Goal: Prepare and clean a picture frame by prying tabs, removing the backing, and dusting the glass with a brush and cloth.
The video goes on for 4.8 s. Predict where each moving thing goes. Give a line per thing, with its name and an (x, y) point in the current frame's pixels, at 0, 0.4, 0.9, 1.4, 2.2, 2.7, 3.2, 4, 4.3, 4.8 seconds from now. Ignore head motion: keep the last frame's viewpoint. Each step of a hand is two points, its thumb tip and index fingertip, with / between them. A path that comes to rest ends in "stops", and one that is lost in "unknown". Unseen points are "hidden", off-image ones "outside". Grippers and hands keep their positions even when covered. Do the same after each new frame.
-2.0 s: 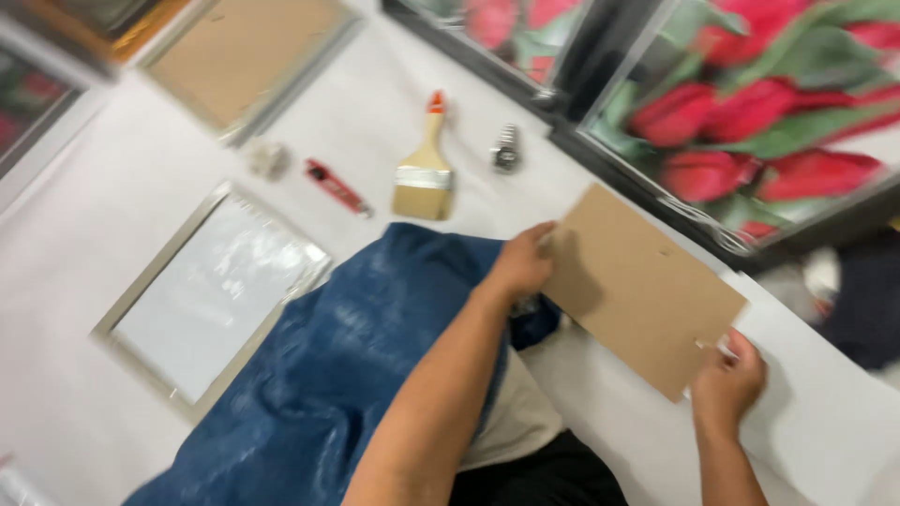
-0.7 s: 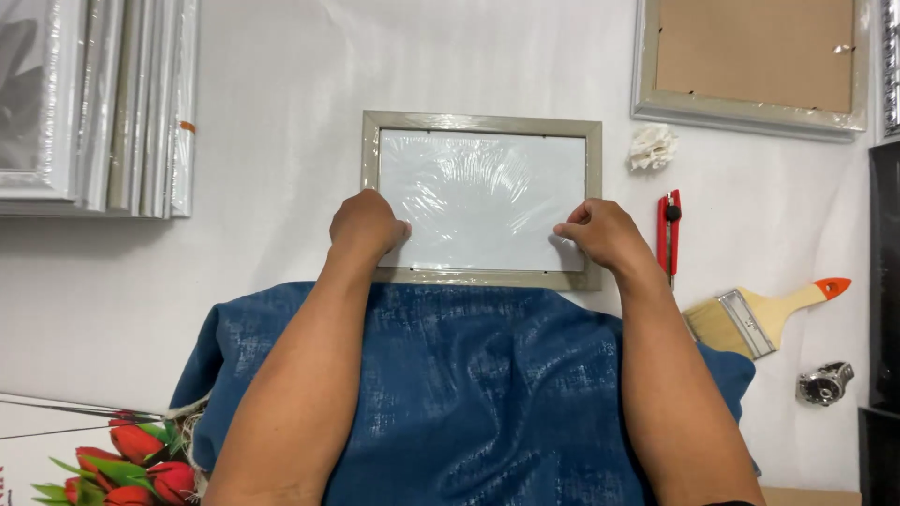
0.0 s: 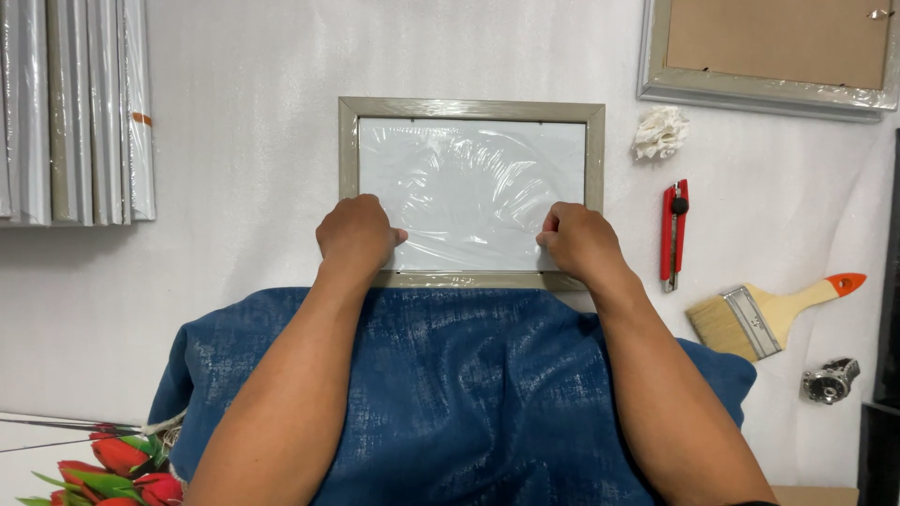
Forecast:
gray-beige picture frame: (471, 193) (471, 193) (470, 191) (469, 192) (519, 91) (491, 155) (478, 174) (467, 173) (470, 179) (466, 187)
clear plastic film: (471, 194) (475, 194) (482, 192) (482, 192) (515, 91) (484, 155) (474, 174) stops
white paper sheet: (471, 195) (471, 195) (471, 195) (471, 195) (513, 91) (487, 155) (477, 174) (467, 172) (470, 179) (465, 186)
left hand: (393, 235)/(372, 229) (390, 237)/(375, 226) (480, 168)/(475, 89) (483, 169)/(467, 103) (452, 82)/(374, 52) (507, 241)/(473, 254) (520, 254)/(487, 263) (386, 226)/(346, 202) (380, 224)/(356, 208) (372, 227)/(363, 221)
right hand: (545, 240)/(548, 239) (549, 234)/(552, 235) (479, 280)/(480, 283) (498, 294)/(476, 295) (610, 133)/(654, 108) (476, 66)/(486, 34) (482, 114)/(488, 59) (562, 205)/(581, 198) (543, 228)/(571, 215) (550, 223)/(568, 220)

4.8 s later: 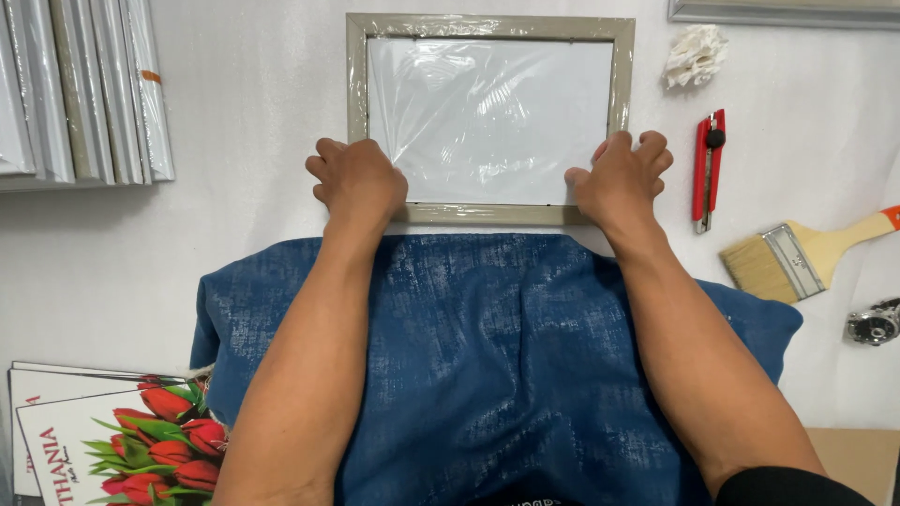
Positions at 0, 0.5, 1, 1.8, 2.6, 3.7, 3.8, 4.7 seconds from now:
clear plastic film: (489, 121) (489, 118) (468, 126) outside outside outside stops
left hand: (386, 179)/(377, 174) (382, 167)/(383, 173) (383, 147)/(386, 146) outside (463, 3)/outside (411, 34)/(405, 37) (411, 35)/(403, 37) (355, 114)/(350, 123)
right hand: (576, 171)/(596, 167) (546, 170)/(581, 137) (554, 130)/(550, 119) outside (504, 23)/outside (587, 40)/(583, 38) (585, 42)/(583, 37) (625, 117)/(631, 130)

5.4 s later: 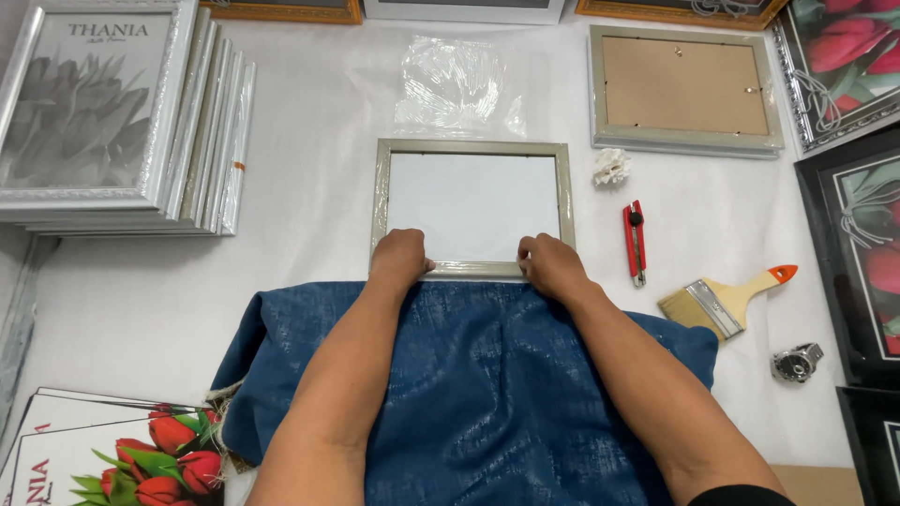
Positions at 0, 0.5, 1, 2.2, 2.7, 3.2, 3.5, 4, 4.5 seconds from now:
white paper sheet: (472, 208) (469, 207) (468, 201) (470, 206) (482, 220) (620, 240) (767, 341) outside outside
left hand: (429, 268)/(415, 255) (405, 238)/(385, 225) (426, 242)/(395, 226) (384, 175)/(387, 186) (422, 224)/(405, 212) (511, 263)/(500, 248) (596, 292)/(587, 280) outside/(848, 473) outside
right hand: (525, 264)/(525, 262) (538, 243)/(553, 233) (503, 224)/(512, 219) (542, 207)/(521, 196) (564, 220)/(568, 213) (696, 287)/(703, 279) (820, 436)/(832, 428) outside outside

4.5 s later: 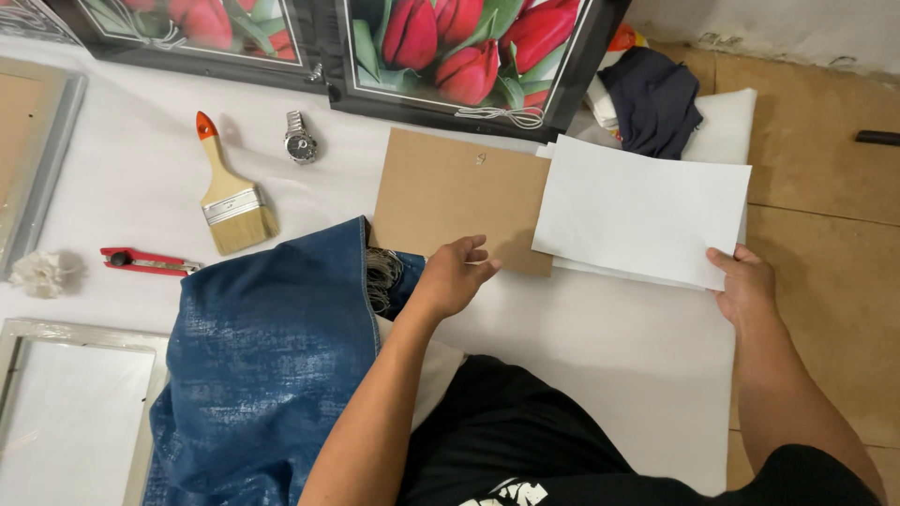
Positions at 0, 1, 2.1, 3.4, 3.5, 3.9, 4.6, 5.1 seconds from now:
gray-beige picture frame: (73, 429) (73, 429) (17, 441) (15, 448) (15, 448) (9, 444) (15, 442) (22, 434)
white paper sheet: (641, 214) (571, 275) hidden hidden hidden hidden hidden hidden
wooden paintbrush with orange tip: (228, 193) (228, 193) (228, 193) (28, 266) outside outside outside outside
left hand: (493, 267)/(478, 243) (308, 304)/(265, 272) outside outside outside outside outside outside
right hand: (713, 254)/(712, 244) (403, 275)/(401, 219) outside outside outside outside outside outside

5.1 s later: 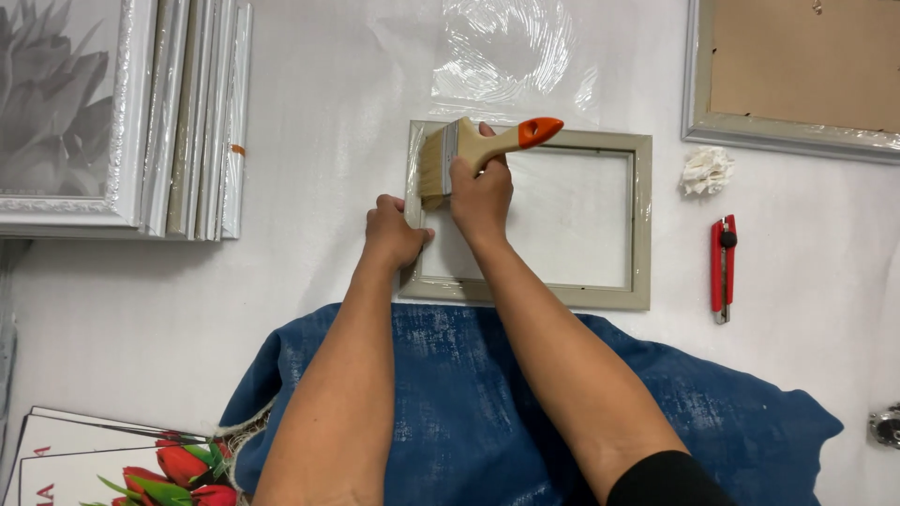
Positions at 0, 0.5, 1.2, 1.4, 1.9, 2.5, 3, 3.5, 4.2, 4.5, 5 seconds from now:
gray-beige picture frame: (527, 215) (527, 225) (520, 225) (520, 222) (522, 224) (524, 220) (528, 220) (532, 223) stops
wooden paintbrush with orange tip: (474, 150) (664, 178) (668, 235) (665, 265) (630, 264) (531, 257) (434, 306) (488, 254) (517, 205) (514, 209) (509, 225)
left hand: (432, 234)/(403, 213) (434, 243)/(410, 219) (432, 243)/(405, 219) (429, 242)/(403, 217) (426, 241)/(402, 218) (417, 225)/(401, 220) (410, 224)/(403, 222) (412, 226)/(406, 224) (432, 238)/(426, 232) (435, 243)/(418, 230) (431, 251)/(412, 230)
right hand: (453, 153)/(468, 151) (637, 184)/(647, 184) (658, 256)/(643, 228) (669, 285)/(652, 264) (619, 289)/(658, 291) (531, 278)/(526, 261) (452, 313)/(434, 298) (476, 258)/(489, 220) (509, 198)/(521, 175) (502, 199)/(527, 176) (494, 217)/(508, 212)

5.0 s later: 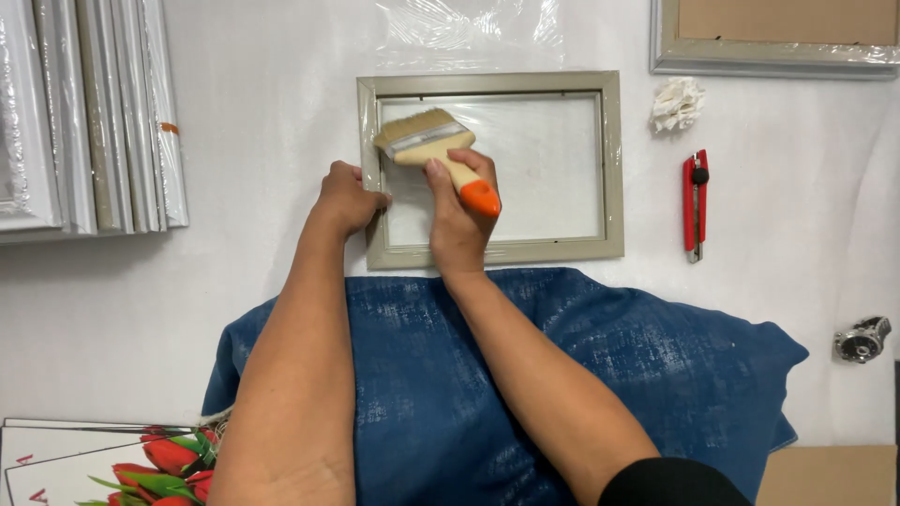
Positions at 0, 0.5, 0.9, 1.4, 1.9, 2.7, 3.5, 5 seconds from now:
wooden paintbrush with orange tip: (442, 159) (456, 126) (477, 126) (540, 134) (496, 116) (588, 110) (433, 162) (646, 194)
left hand: (385, 204)/(362, 184) (385, 203)/(361, 184) (383, 200)/(360, 182) (386, 201)/(362, 181) (374, 200)/(362, 184) (371, 202)/(357, 184) (383, 197)/(360, 181) (366, 178)/(356, 175)
right hand: (433, 155)/(449, 148) (435, 149)/(449, 123) (463, 135)/(469, 113) (527, 131)/(536, 120) (495, 121)/(489, 74) (590, 121)/(582, 85) (423, 166)/(420, 127) (638, 206)/(627, 162)

